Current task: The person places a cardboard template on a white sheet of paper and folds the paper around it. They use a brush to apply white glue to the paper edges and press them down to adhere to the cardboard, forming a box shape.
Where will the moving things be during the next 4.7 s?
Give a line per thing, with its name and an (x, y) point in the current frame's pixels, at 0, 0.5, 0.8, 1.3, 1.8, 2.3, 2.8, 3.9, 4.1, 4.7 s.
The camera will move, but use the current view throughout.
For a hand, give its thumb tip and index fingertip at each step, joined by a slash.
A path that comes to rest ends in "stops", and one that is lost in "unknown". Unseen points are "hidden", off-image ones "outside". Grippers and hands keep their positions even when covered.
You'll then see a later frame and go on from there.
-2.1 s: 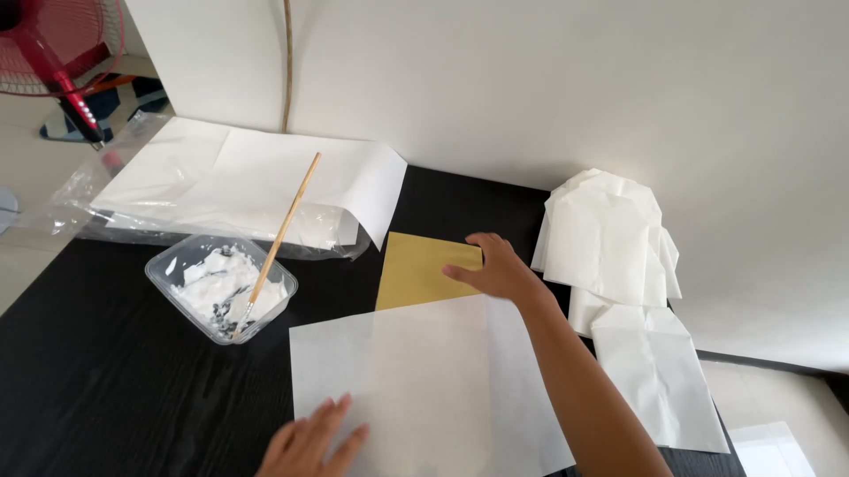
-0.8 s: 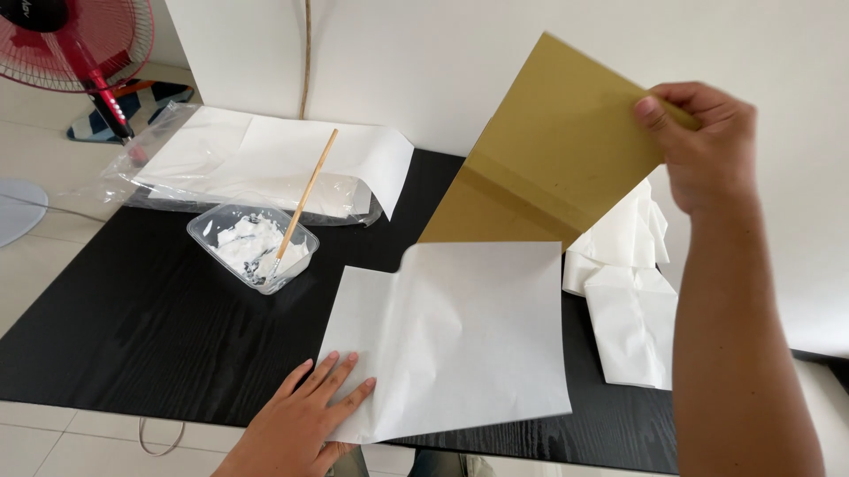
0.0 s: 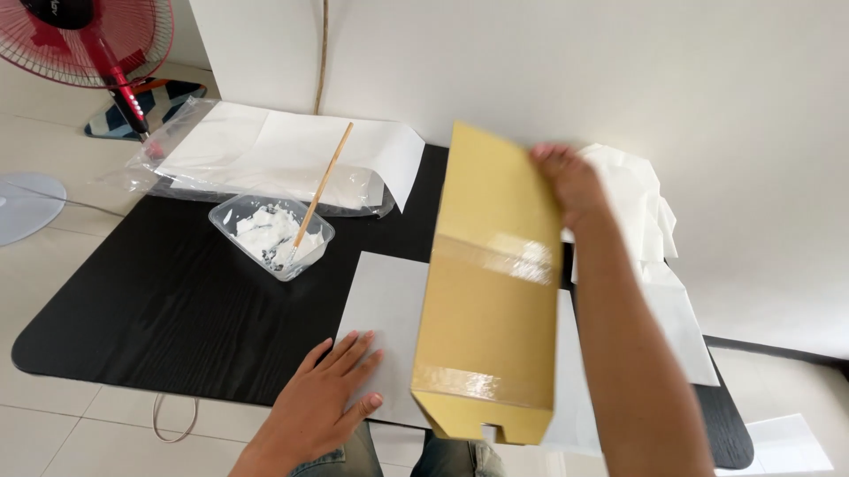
yellow-brown cardboard template: (491, 281) (456, 302) (456, 303) (458, 297) (458, 300) (456, 297) (455, 288) (454, 277) stops
left hand: (380, 396)/(382, 350) (391, 380)/(383, 340) (427, 308)/(405, 260) (425, 295)/(399, 247) (421, 292)/(400, 264) (424, 289)/(405, 251) (420, 273)/(408, 245) (414, 271)/(397, 235) (417, 272)/(403, 237) (427, 330)/(420, 277)
right hand: (532, 153)/(537, 154) (480, 220)/(500, 203) (499, 256)/(507, 249) (487, 297)/(510, 265) (495, 307)/(511, 264) (493, 289)/(509, 265) (491, 268)/(512, 264) (487, 256)/(511, 265) (489, 255)/(511, 266) (529, 283)/(539, 267)

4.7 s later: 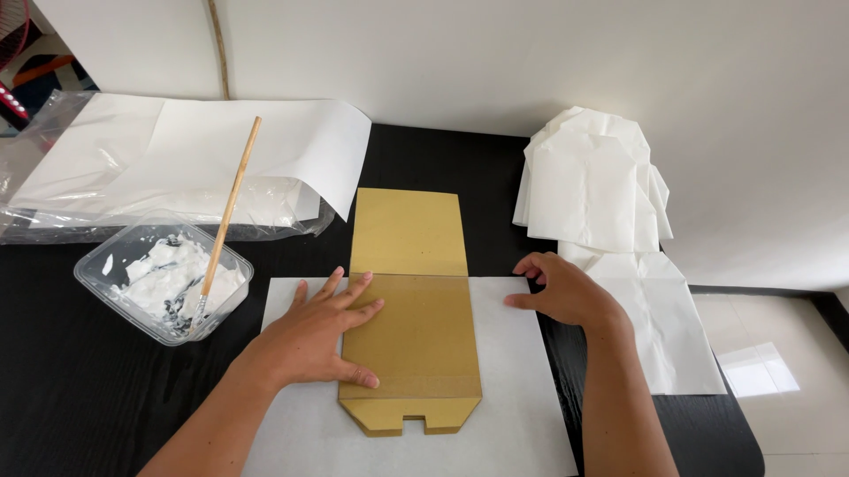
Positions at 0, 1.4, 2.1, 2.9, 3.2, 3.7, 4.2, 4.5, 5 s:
white paper sheet: (308, 408) (308, 408) (308, 408) (316, 366) (315, 359) (324, 339) (332, 396) (337, 406) (323, 380)
left hand: (388, 391)/(378, 311) (419, 453)/(440, 346) (403, 471)/(408, 395) (321, 419)/(263, 427) (330, 393)/(252, 376) (349, 369)/(282, 382) (323, 348)/(318, 382) (333, 328)/(340, 346) (302, 327)/(304, 364)
right hand: (509, 303)/(520, 277) (512, 310)/(525, 288) (511, 311)/(553, 297) (450, 329)/(471, 302) (451, 334)/(475, 304) (450, 333)/(474, 304) (453, 337)/(475, 296) (453, 335)/(468, 274) (462, 338)/(469, 272)

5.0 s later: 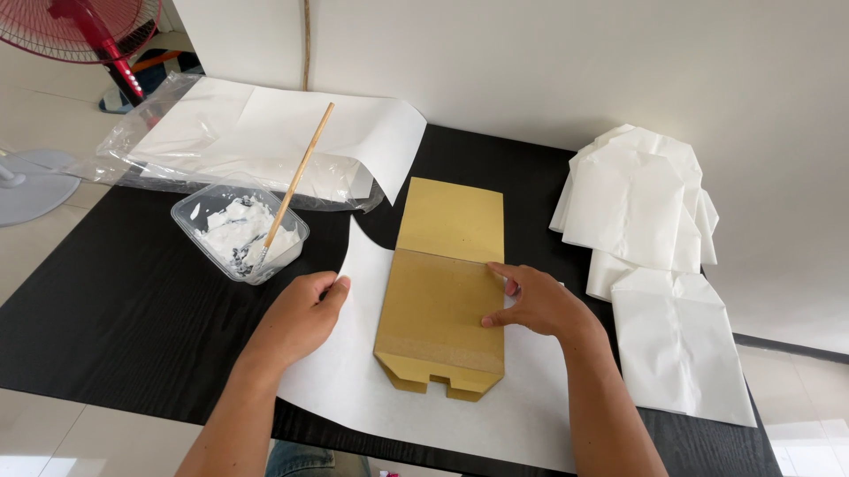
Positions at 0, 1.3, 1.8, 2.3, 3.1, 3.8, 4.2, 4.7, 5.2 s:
yellow-brown cardboard template: (447, 282) (447, 282) (447, 282) (446, 277) (444, 277) (434, 297) stops
white paper sheet: (352, 338) (370, 335) (359, 332) (362, 318) (354, 331) (367, 342) (401, 370) (427, 371) (428, 368)
left hand: (341, 286)/(338, 318) (371, 294)/(367, 320) (361, 285)/(355, 311) (350, 291)/(322, 308) (333, 313)/(305, 319) (371, 300)/(344, 308) (435, 308)/(416, 336) (426, 339)/(427, 330) (407, 398)/(431, 314)
right hand: (483, 323)/(498, 266) (447, 314)/(468, 248) (444, 397)/(461, 365) (441, 385)/(445, 376) (448, 374)/(456, 376) (439, 406)/(440, 401) (421, 427)/(416, 386) (472, 431)/(454, 398) (460, 407)/(471, 374)

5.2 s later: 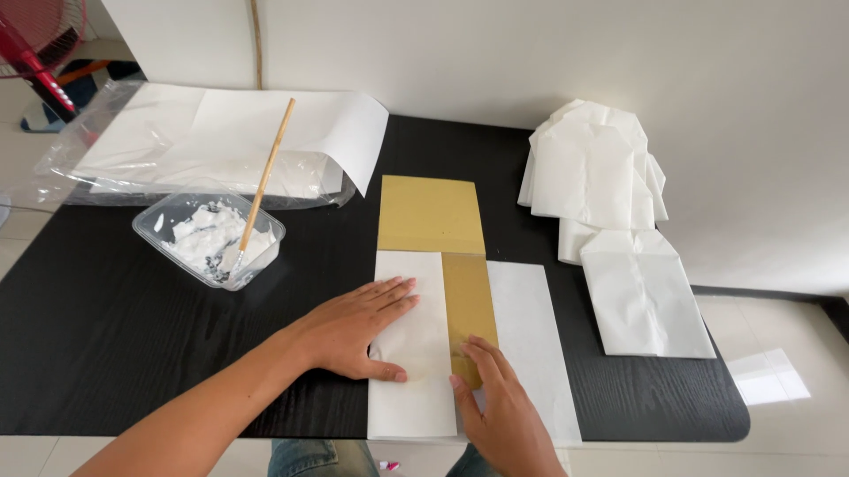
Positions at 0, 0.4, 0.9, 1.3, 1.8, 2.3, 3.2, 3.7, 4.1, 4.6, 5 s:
white paper sheet: (422, 347) (422, 347) (419, 348) (414, 348) (390, 309) (325, 347) (324, 346) (337, 346) (403, 369) (414, 351) (415, 352)
left hand: (405, 379)/(417, 297) (400, 392)/(418, 298) (401, 402)/(417, 301) (394, 403)/(401, 300) (401, 356)/(385, 369) (314, 320)/(275, 355) (303, 309)/(281, 332) (342, 299)/(317, 320) (424, 315)/(408, 326) (415, 372)/(419, 316) (416, 404)/(428, 308)
right hand: (456, 380)/(463, 348) (486, 359)/(501, 344) (482, 316)/(498, 339) (473, 324)/(497, 322) (456, 339)/(488, 314) (451, 347)/(467, 324) (445, 352)/(459, 322) (444, 352)/(458, 321) (446, 353)/(457, 321) (445, 359)/(456, 317) (446, 360)/(458, 317)

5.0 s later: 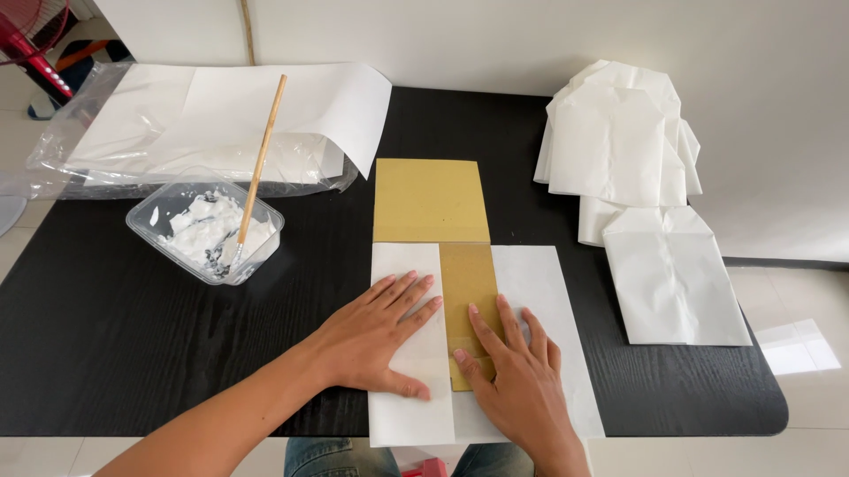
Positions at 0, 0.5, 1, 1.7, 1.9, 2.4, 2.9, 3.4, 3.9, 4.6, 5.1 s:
white paper sheet: (427, 344) (426, 343) (428, 343) (431, 343) (430, 336) (431, 333) (435, 333) (436, 329) (435, 322) stops
left hand: (429, 398)/(440, 298) (405, 336)/(425, 283) (386, 435)/(414, 278) (394, 374)/(405, 294) (405, 307)/(411, 275) (412, 329)/(421, 258) (425, 338)/(427, 258) (425, 333)/(428, 257) (431, 331)/(429, 250) (432, 315)/(445, 268) (432, 316)/(446, 268)
right hand: (460, 353)/(472, 306) (431, 377)/(474, 305) (436, 381)/(479, 309) (445, 367)/(476, 305) (455, 345)/(476, 303) (545, 356)/(607, 353) (537, 333)/(574, 349) (524, 325)/(503, 317) (446, 325)/(439, 323) (389, 363)/(418, 305) (480, 318)/(487, 272)

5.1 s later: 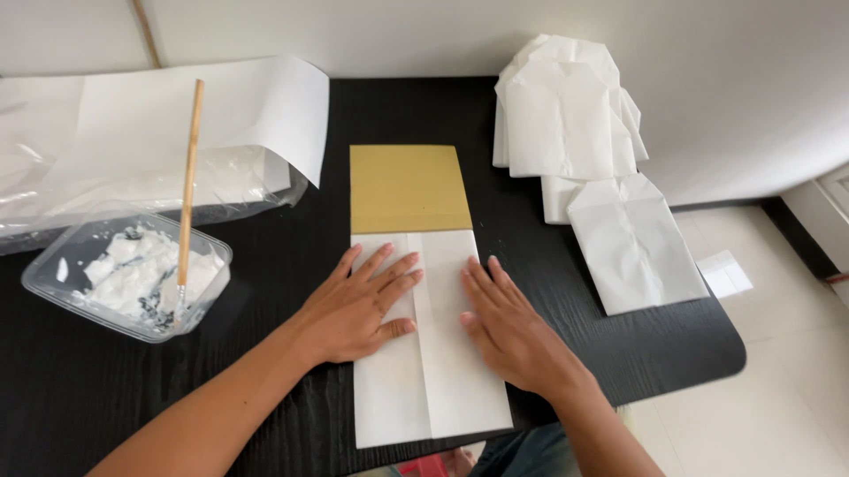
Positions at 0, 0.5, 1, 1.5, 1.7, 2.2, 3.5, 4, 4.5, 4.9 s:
wooden glue brush: (188, 201) (188, 201) (188, 201) (188, 201) (188, 201) (188, 201) (188, 201) (188, 201) (163, 170) (116, 165)
left hand: (416, 325)/(420, 271) (419, 338)/(417, 270) (438, 339)/(414, 268) (429, 376)/(409, 267) (429, 376)/(408, 266) (426, 329)/(405, 262) (408, 296)/(408, 255) (400, 292)/(403, 286) (390, 299)/(385, 304) (381, 289)/(394, 281)
right hand: (467, 319)/(465, 269) (431, 455)/(461, 352) (481, 472)/(479, 418) (435, 434)/(451, 356) (436, 437)/(454, 360) (460, 415)/(466, 418) (409, 276)/(411, 261) (159, 174)/(209, 140) (151, 137)/(162, 116) (97, 164)/(112, 140)

